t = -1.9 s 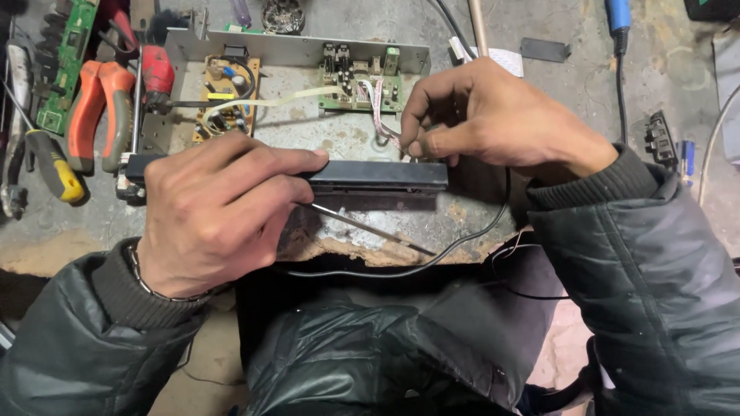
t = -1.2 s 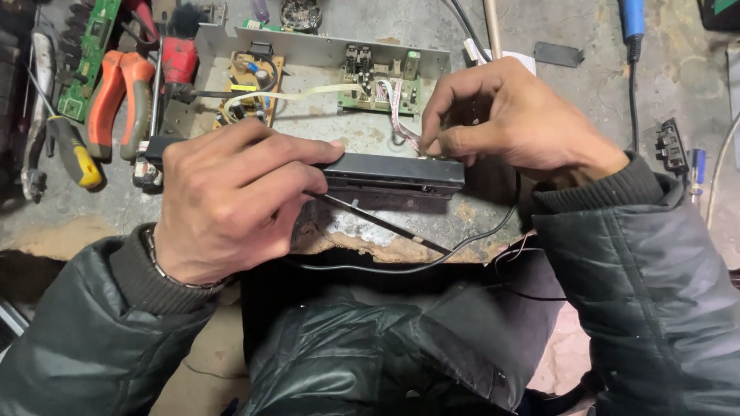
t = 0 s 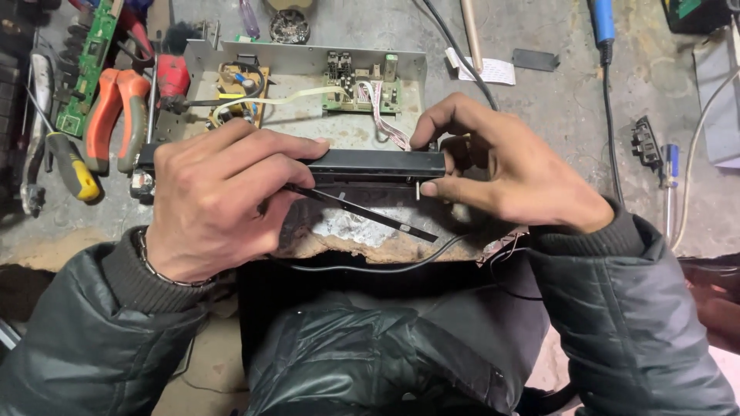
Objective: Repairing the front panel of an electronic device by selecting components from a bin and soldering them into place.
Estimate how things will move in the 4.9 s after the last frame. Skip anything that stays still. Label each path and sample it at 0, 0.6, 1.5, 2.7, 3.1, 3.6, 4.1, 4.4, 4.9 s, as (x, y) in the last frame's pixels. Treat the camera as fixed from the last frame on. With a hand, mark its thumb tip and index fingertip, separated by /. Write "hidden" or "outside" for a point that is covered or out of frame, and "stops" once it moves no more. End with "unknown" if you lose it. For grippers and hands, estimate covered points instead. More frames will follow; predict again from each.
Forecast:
open electronic device with black front panel: (304, 120) (306, 118) (299, 109) (300, 109) (270, 111) (411, 131) (418, 129) stops
left hand: (277, 168)/(298, 184) (328, 174)/(308, 172) (323, 167)/(303, 171) (317, 183)/(314, 158) (371, 175)/(401, 137) (398, 152)/(425, 106) (408, 151)/(426, 113) (412, 148)/(427, 108) (401, 146)/(420, 107)
right hand: (433, 187)/(420, 146) (430, 182)/(430, 144) (429, 184)/(426, 149) (437, 180)/(427, 141) (432, 173)/(428, 140) (439, 154)/(442, 126) (444, 155)/(447, 125) (446, 149)/(450, 127) (498, 121)/(499, 107)

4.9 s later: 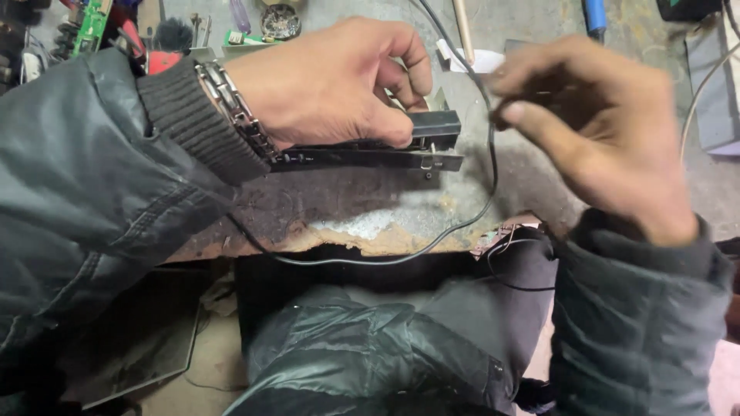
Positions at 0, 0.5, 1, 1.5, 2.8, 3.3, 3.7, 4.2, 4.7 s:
left hand: (404, 136)/(422, 96) (413, 129)/(425, 102) (414, 130)/(430, 105) (412, 129)/(433, 111) stops
right hand: (500, 108)/(502, 94) (465, 159)/(473, 151) (464, 150)/(473, 147) stops

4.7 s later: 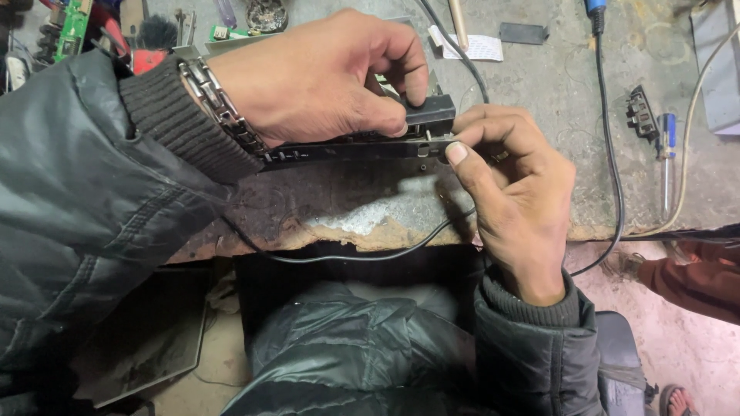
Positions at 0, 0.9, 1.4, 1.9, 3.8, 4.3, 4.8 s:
open electronic device with black front panel: (419, 112) (418, 113) (418, 113) (417, 117) (254, 98) (265, 102) (260, 101)
soldering iron with blue-trimmed handle: (594, 7) (594, 7) (594, 7) (594, 7) hidden (593, 216) (523, 235)
left hand: (396, 126)/(414, 109) (399, 127)/(414, 110) (399, 128)/(414, 112) (396, 131)/(415, 111) (404, 113)/(380, 138) (417, 94)/(393, 107) (417, 94)/(387, 108)

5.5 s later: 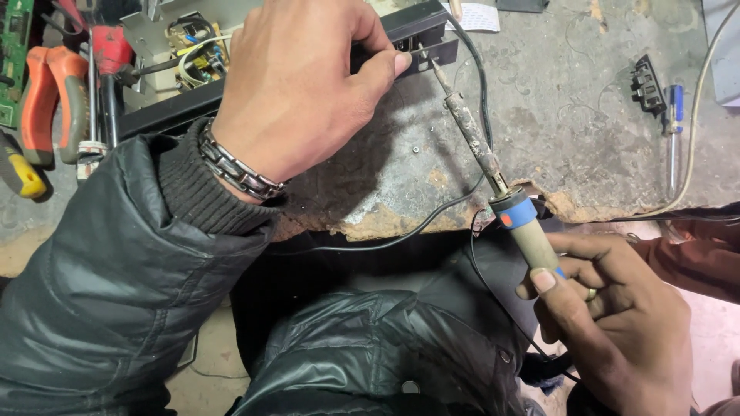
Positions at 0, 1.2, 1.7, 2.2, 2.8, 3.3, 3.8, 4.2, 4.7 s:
soldering iron with blue-trimmed handle: (510, 201) (508, 206) (505, 208) (536, 225) (507, 213) (510, 212) (504, 211) (532, 222) (562, 39)
left hand: (402, 58)/(370, 77) (400, 66)/(376, 80) (402, 75)/(377, 89) (404, 74)/(379, 89) (401, 76)/(378, 89) (401, 75)/(377, 90) (401, 78)/(377, 89) (399, 73)/(375, 87) (404, 80)/(379, 92)
right hand: (539, 276)/(542, 244) (541, 280)/(540, 248) (541, 282)/(533, 252) (570, 305)/(567, 275) (545, 293)/(543, 262) (547, 290)/(547, 258) (542, 284)/(538, 256) (568, 306)/(571, 270) outside

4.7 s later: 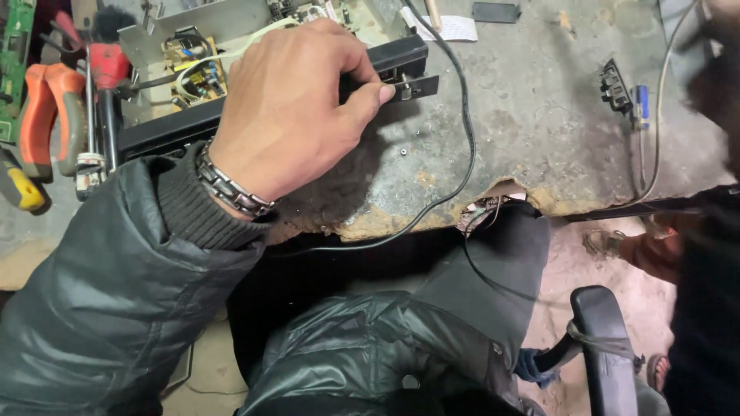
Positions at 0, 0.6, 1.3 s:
open electronic device with black front panel: (228, 79) (246, 45) (248, 47)
soldering iron with blue-trimmed handle: (528, 62) outside outside
left hand: (386, 90)/(363, 102) (374, 90)/(353, 106) (359, 109)/(343, 70)
right hand: (685, 16)/(690, 36) outside outside

